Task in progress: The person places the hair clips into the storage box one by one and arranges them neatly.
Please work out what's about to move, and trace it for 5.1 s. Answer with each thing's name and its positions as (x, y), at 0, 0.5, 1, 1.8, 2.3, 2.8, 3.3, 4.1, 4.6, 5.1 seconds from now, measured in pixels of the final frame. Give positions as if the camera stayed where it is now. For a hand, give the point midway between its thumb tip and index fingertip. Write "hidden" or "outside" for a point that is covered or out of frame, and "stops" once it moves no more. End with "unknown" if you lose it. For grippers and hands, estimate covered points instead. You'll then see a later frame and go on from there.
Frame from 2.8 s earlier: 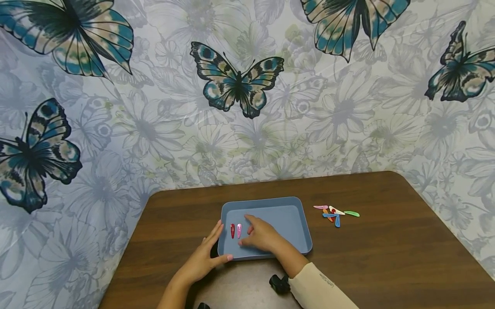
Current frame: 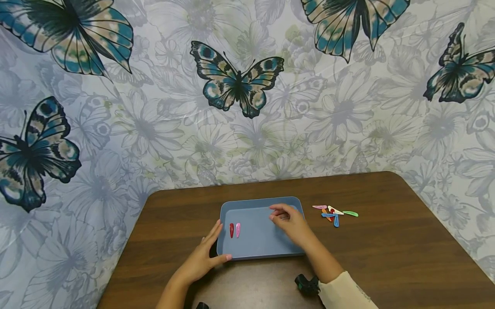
right hand: (263, 212) (275, 209) (288, 206) (305, 205) (315, 206) (324, 207) (330, 212) (332, 217) stops

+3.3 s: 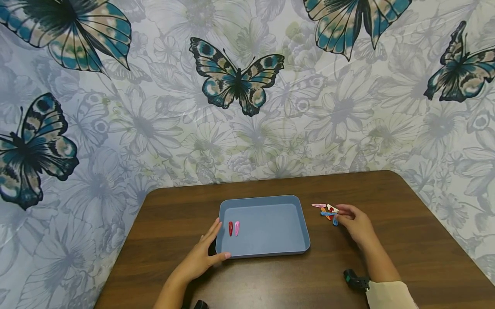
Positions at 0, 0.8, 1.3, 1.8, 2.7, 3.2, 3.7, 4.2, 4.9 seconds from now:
blue snap hair clip: (336, 220) (336, 219) (336, 219) (337, 219) (337, 220) (336, 216) (334, 214) (329, 214) (321, 213)
right hand: (329, 210) (330, 216) (330, 217) (331, 218) (331, 218) (329, 214) (327, 211) (322, 211) (312, 208)

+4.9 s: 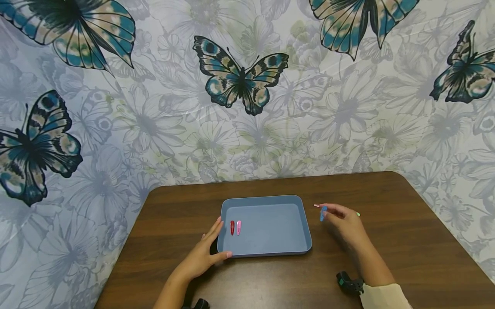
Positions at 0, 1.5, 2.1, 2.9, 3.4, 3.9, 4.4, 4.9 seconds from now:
blue snap hair clip: (323, 213) (297, 214) (285, 215) (273, 217) (267, 218) (261, 218) (254, 219) (251, 222)
right hand: (314, 208) (290, 210) (277, 213) (266, 217) (261, 218) (253, 218) (247, 220) (243, 221)

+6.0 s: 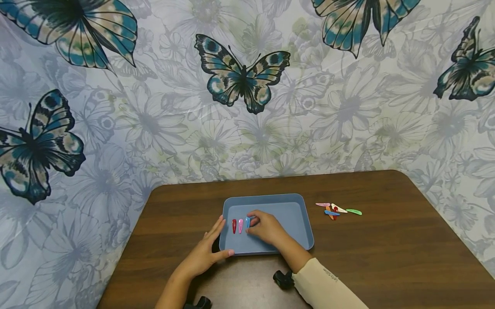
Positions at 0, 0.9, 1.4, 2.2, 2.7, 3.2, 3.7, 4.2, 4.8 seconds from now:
right hand: (240, 223) (239, 225) (240, 226) (240, 225) (240, 225) (241, 222) (243, 217) (248, 213) (258, 209)

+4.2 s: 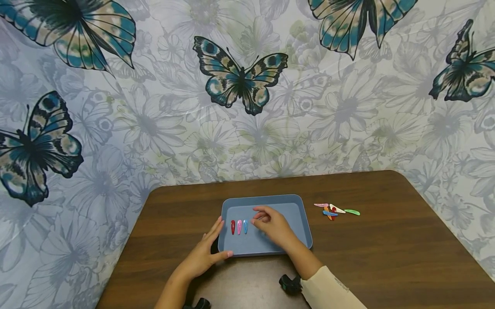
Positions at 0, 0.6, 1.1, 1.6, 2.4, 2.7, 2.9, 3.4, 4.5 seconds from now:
right hand: (246, 214) (257, 210) (267, 206) (280, 203) (297, 201) (305, 200) (310, 200) (321, 201) (324, 211)

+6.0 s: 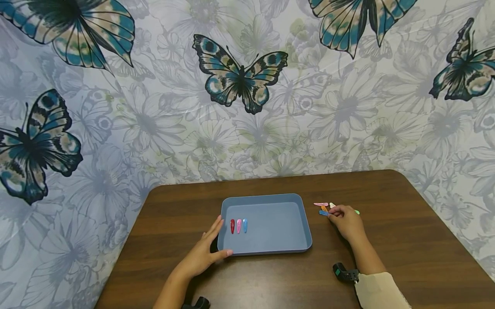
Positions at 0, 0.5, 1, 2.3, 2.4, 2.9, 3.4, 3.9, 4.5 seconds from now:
blue snap hair clip: (326, 214) (325, 212) (325, 210) (327, 206) (326, 206) (319, 209) (313, 212) (306, 214) (297, 215)
right hand: (323, 215) (323, 215) (323, 211) (320, 206) (318, 205) (311, 207) (305, 207) (297, 211) (287, 212)

